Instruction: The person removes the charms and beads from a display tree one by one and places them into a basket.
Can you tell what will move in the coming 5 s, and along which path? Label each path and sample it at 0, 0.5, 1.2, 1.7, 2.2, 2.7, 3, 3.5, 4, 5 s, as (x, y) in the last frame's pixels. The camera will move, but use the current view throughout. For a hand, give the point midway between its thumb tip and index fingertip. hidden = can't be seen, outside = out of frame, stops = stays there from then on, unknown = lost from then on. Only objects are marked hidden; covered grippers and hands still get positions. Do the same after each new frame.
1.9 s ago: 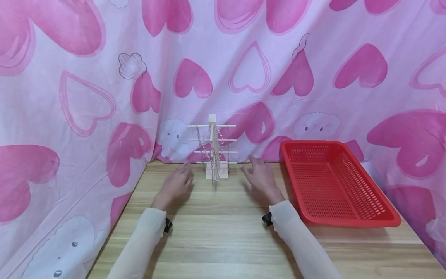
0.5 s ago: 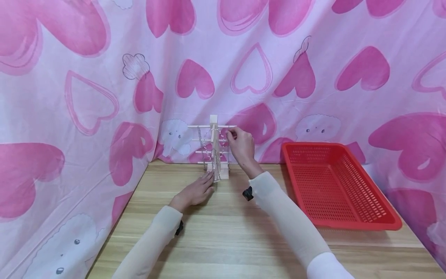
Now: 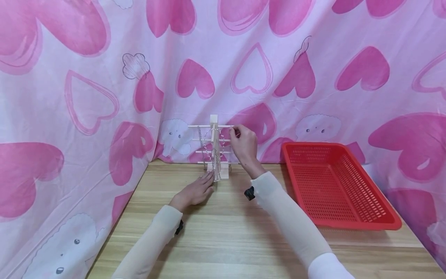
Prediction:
thin silver chain necklace: (231, 148) (238, 146) (248, 142) (264, 135) (280, 130) (298, 130) (305, 133) (308, 141) (306, 153) (300, 166)
right hand: (232, 128) (241, 122) (253, 115) (268, 107) (288, 100) (310, 97) (318, 99) (322, 111) (319, 128) (308, 160)

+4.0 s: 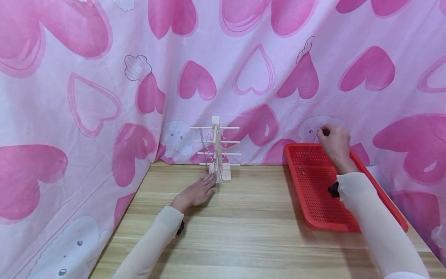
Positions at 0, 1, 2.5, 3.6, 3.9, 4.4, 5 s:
thin silver chain necklace: (309, 155) (303, 168) stops
right hand: (323, 129) (311, 161) (281, 139) (218, 151) stops

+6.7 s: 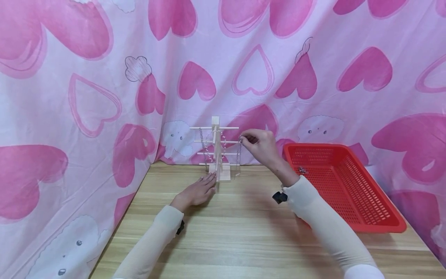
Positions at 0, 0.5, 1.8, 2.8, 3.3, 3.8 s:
silver chain with charm: (238, 157) (262, 148) (302, 135) (324, 139) (331, 143) (332, 152)
right hand: (242, 137) (266, 128) (315, 113) (338, 116) (345, 123) (346, 134)

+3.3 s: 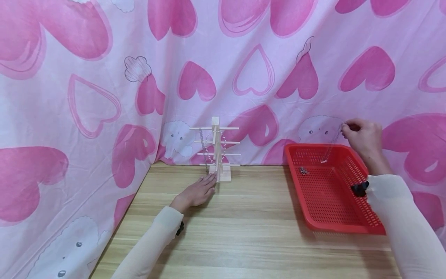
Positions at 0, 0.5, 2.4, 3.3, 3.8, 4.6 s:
silver chain with charm: (332, 144) (334, 153) (324, 173) stops
right hand: (347, 124) (347, 135) (329, 169) (301, 151) (274, 144) (239, 139)

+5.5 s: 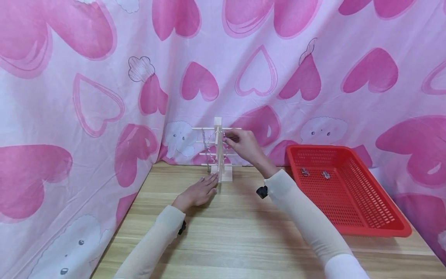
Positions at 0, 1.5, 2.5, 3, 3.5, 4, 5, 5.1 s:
pearl bead necklace: (218, 150) (218, 152) (218, 153) (224, 152) (233, 148) (248, 142) (280, 137) (284, 136)
right hand: (223, 137) (221, 137) (223, 139) (229, 136) (241, 134) (257, 129) (292, 119) (295, 118)

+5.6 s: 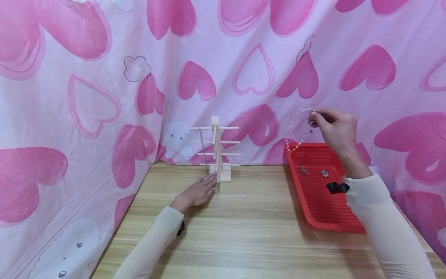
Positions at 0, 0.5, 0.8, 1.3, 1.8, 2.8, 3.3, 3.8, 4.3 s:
pearl bead necklace: (300, 129) (322, 127) (326, 132) (324, 149) (320, 160) (324, 168) (326, 172) (325, 175) (324, 178)
right hand: (313, 111) (340, 108) (346, 114) (341, 134) (334, 146) (340, 158) (342, 165) unknown

